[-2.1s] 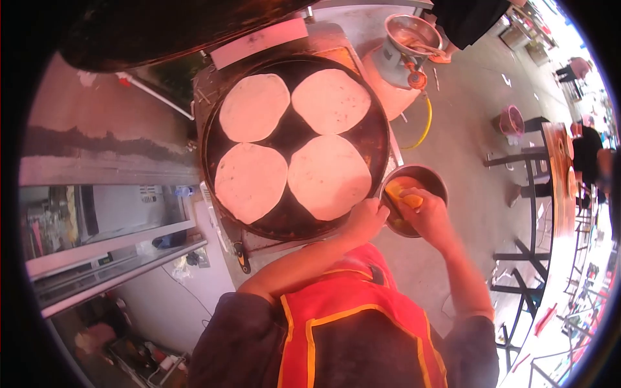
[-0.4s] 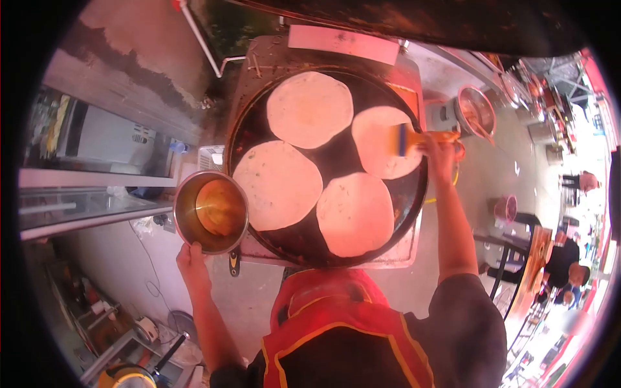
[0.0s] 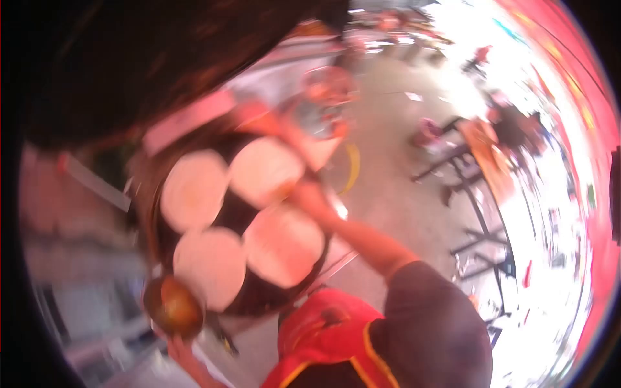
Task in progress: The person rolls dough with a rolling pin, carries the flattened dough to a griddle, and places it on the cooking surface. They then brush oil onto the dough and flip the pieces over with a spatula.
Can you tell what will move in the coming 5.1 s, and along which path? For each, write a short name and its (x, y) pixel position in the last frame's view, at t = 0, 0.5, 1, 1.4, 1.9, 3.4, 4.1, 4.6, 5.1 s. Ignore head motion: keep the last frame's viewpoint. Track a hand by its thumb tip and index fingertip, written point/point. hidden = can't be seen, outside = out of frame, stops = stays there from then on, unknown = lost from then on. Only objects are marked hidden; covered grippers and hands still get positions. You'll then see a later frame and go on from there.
metal oil pot: (174, 307) (174, 299) (178, 302) (180, 297) (185, 294) (187, 311) (183, 324) (184, 325) (187, 343)
orange brush with blue band: (289, 191) (321, 230) (262, 256) (301, 268) (291, 178) (187, 216) (164, 214) (211, 185) (210, 316)
left hand: (177, 334)/(176, 329) (177, 322)/(171, 319) (177, 331)/(179, 327) (178, 328)/(181, 324) (182, 324)/(185, 319) (187, 342)/(192, 340) (185, 351)/(188, 347) (187, 354)/(191, 351) (194, 372)/(197, 368)
right hand: (291, 197)/(291, 196) (318, 230)/(318, 229) (258, 262)/(256, 257) (306, 273)/(298, 264) (295, 167)/(293, 172) (191, 221)/(184, 219) (166, 213)/(158, 212) (218, 190)/(210, 185) (221, 316)/(211, 318)

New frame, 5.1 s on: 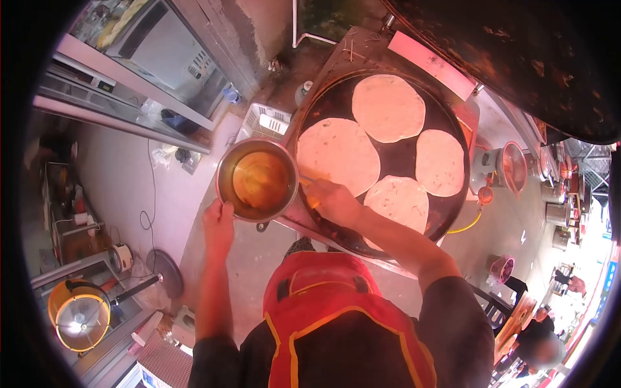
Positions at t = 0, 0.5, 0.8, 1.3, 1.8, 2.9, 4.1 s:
metal oil pot: (257, 180) (265, 179) (262, 175) (230, 190) (241, 178) (267, 178) (352, 262)
orange brush with blue band: (309, 189) (291, 166) (343, 151) (359, 120) (337, 193) (290, 179) (382, 241)
left hand: (228, 205)/(232, 204) (236, 197)/(239, 198) (234, 194)/(237, 195) (207, 214)/(213, 212) (216, 202)/(218, 203) (234, 196)/(238, 197) (327, 294)/(329, 288)
right hand: (317, 201)/(308, 192) (290, 162)/(291, 157) (364, 141)/(359, 139) (366, 112)/(364, 115) (338, 205)/(334, 195) (294, 174)/(297, 172) (471, 255)/(470, 248)

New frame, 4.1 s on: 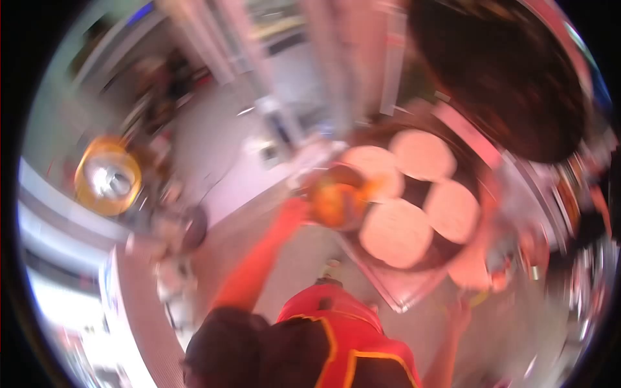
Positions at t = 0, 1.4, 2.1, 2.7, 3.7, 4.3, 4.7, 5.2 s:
metal oil pot: (335, 197) (175, 160) (149, 131) (135, 132) (143, 118) (166, 106) (184, 107) (220, 117)
orange brush with blue band: (361, 193) (183, 153) (152, 125) (137, 129) (141, 120) (161, 110) (180, 113) (216, 126)
metal spatula tongs: hidden hidden hidden (127, 116) (121, 116) (143, 123) (155, 150) (176, 144)
left hand: (307, 208)/(311, 211) (166, 171)/(168, 175) (145, 137)/(148, 139) (134, 133)/(136, 132) (146, 112)/(148, 112) (170, 99)/(173, 99) (187, 97)/(189, 98) (220, 106)/(221, 108)
right hand: (457, 302)/(459, 298) (257, 124)/(259, 121) (200, 99)/(200, 99) (145, 106)/(144, 106) (129, 120)/(128, 120) (147, 127)/(146, 130) (160, 151)/(161, 155) (176, 147)/(179, 149)

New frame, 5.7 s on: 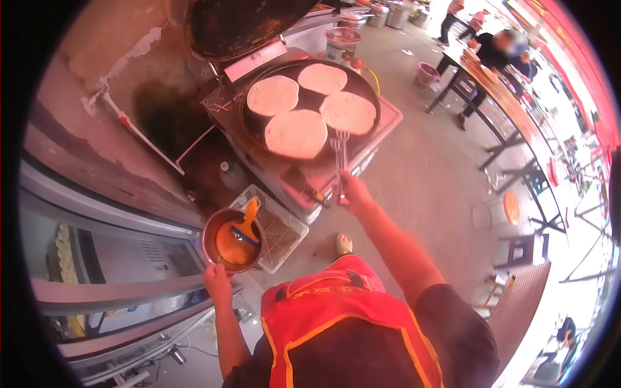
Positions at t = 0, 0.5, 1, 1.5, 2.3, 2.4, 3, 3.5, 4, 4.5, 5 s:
metal oil pot: (233, 241) (245, 208) (246, 170) (268, 176) (269, 180) (271, 177) (287, 179) (289, 162) (286, 171) (292, 184) (293, 177)
orange brush with blue band: (247, 225) (255, 191) (256, 156) (272, 161) (274, 164) (276, 161) (289, 165) (293, 149) (288, 156) (292, 170) (293, 163)
metal spatula tongs: (342, 166) (362, 116) (357, 102) (401, 103) (399, 93) (396, 88) (378, 89) (389, 92) (383, 80) (343, 70) (342, 82)
round flatbread: (347, 113) (347, 113) (356, 95) (347, 100) (347, 100) (347, 100) (345, 105) (351, 110) stops
left hand: (218, 267)/(222, 271) (237, 234)/(241, 235) (235, 190)/(241, 193) (269, 197)/(268, 197) (271, 201)/(272, 203) (271, 198)/(272, 199) (295, 199)/(294, 200) (292, 180)/(291, 181) (288, 191)/(289, 190) (301, 204)/(304, 206) (302, 196)/(304, 198)
right hand: (342, 173)/(339, 180) (356, 124)/(354, 129) (375, 125)/(376, 111) (415, 110)/(419, 115) (412, 96)/(415, 102) (408, 88)/(413, 93) (395, 85)/(396, 87) (406, 88)/(408, 91) (396, 76)/(399, 84) (351, 75)/(354, 80) (363, 86)/(357, 76)

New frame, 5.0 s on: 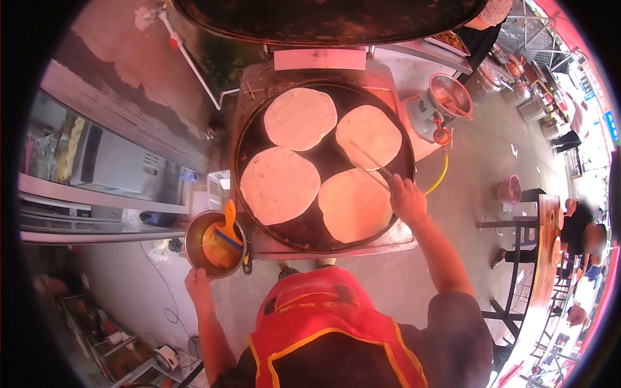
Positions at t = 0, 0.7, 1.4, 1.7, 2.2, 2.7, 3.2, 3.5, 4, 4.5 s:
metal oil pot: (215, 243) (202, 252) (192, 250) (193, 250) (199, 264) (195, 258) (189, 263) (189, 263) (192, 267) (197, 264)
orange brush with blue band: (229, 228) (215, 236) (203, 233) (203, 234) (209, 246) (206, 243) (197, 249) (197, 248) (199, 252) (204, 249)
metal spatula tongs: (375, 167) (319, 129) (288, 158) (359, 188) (299, 175) (284, 197) (340, 257) (314, 249) (322, 238) (368, 260)
round flatbread: (279, 185) (279, 185) (279, 185) (279, 185) (279, 185) (274, 184) (263, 197) (263, 197) (273, 191) (279, 185)
left hand: (202, 269)/(207, 269) (192, 277)/(196, 279) (182, 275)/(188, 275) (183, 274)/(188, 276) (192, 290)/(196, 289) (186, 284)/(192, 283) (181, 286)/(186, 286) (181, 286)/(186, 287) (185, 291)/(191, 291) (188, 289)/(194, 289)
right hand: (393, 193)/(398, 174) (322, 144)/(321, 153) (312, 184)/(314, 162) (379, 203)/(381, 208) (324, 185)/(326, 189) (320, 224)/(317, 204) (356, 290)/(362, 284) (324, 271)/(324, 275) (334, 258)/(334, 261) (386, 282)/(386, 288)

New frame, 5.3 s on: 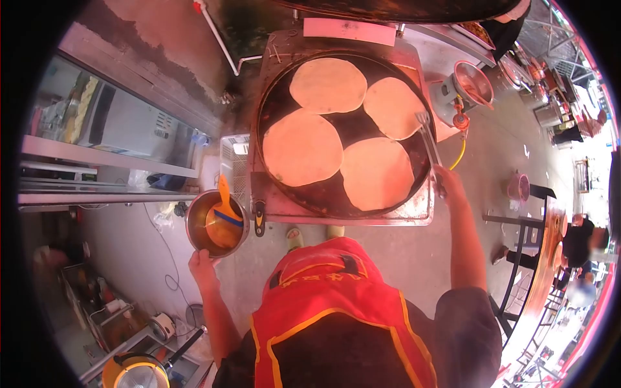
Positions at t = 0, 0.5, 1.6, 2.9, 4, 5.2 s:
metal oil pot: (216, 224) (213, 224) (213, 229) (196, 228) (233, 175) (215, 207)
orange brush with blue band: (226, 207) (221, 206) (222, 211) (206, 213) (245, 168) (432, 97)
metal spatula tongs: (431, 151) (363, 136) (359, 143) (268, 200) (277, 207) (277, 207)
left hand: (205, 251)/(210, 250) (203, 252)/(208, 251) (204, 258)/(208, 257) (181, 252)/(188, 250) (212, 195)/(218, 199) (206, 236)/(211, 239)
right hand: (437, 167)/(432, 173) (370, 152)/(369, 160) (380, 155)/(384, 161) (290, 226)/(288, 206) (245, 166)/(248, 163) (428, 92)/(428, 96)

